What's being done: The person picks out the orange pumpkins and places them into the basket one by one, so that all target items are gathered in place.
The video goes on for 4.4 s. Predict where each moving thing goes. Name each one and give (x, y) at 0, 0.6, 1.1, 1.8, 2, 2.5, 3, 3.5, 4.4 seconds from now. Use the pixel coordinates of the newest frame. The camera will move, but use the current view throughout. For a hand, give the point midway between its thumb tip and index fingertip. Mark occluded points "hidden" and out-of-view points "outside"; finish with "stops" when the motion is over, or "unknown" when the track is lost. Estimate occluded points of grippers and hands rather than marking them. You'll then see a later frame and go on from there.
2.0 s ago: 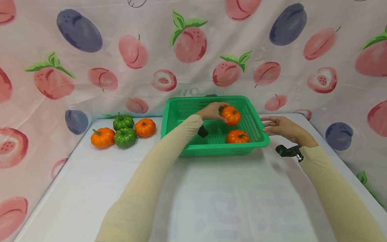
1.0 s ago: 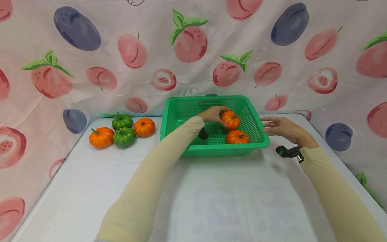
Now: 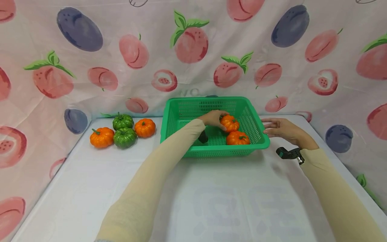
left hand: (229, 122) (228, 121) (224, 121) (223, 120) (224, 121) (222, 119) (222, 114) (224, 109) (211, 97)

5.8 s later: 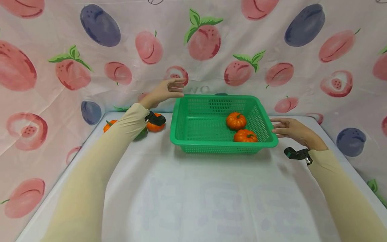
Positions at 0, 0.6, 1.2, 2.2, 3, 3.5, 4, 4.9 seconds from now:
left hand: (185, 88) (164, 87) (139, 90) (113, 105) (109, 116) unknown

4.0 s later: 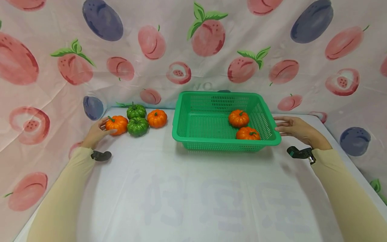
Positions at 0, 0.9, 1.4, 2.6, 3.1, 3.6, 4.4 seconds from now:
orange pumpkin with long stem: (117, 126) (117, 126) (117, 125) hidden hidden (105, 116) (112, 110)

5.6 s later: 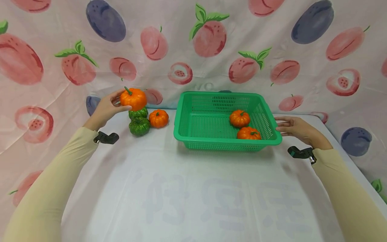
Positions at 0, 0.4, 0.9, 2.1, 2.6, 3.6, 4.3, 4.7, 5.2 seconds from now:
orange pumpkin with long stem: (133, 99) (139, 97) (152, 92) (190, 89) (200, 90) (220, 94) (224, 99) (223, 102) (223, 105)
left hand: (131, 98) (137, 95) (149, 90) (188, 86) (198, 87) (219, 91) (223, 96) (223, 99) (223, 102)

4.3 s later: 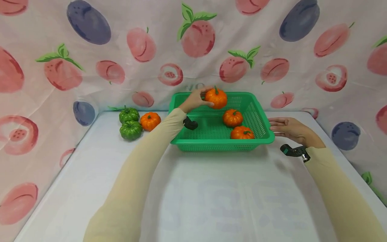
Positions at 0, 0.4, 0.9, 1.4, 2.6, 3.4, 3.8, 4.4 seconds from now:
orange pumpkin with long stem: (216, 99) (215, 102) (216, 105) (215, 108) (214, 115) stops
left hand: (215, 96) (214, 99) (215, 102) (215, 106) (214, 112) stops

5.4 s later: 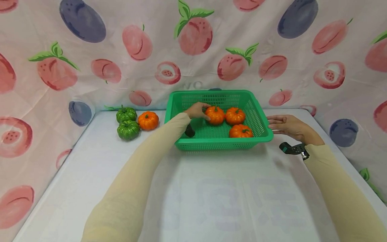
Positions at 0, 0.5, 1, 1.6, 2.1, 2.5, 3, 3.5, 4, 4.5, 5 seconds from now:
left hand: (212, 113) (209, 113) (208, 113) (208, 107) (210, 99) (211, 96) (205, 92) (196, 90) (180, 87) (162, 93) (155, 104)

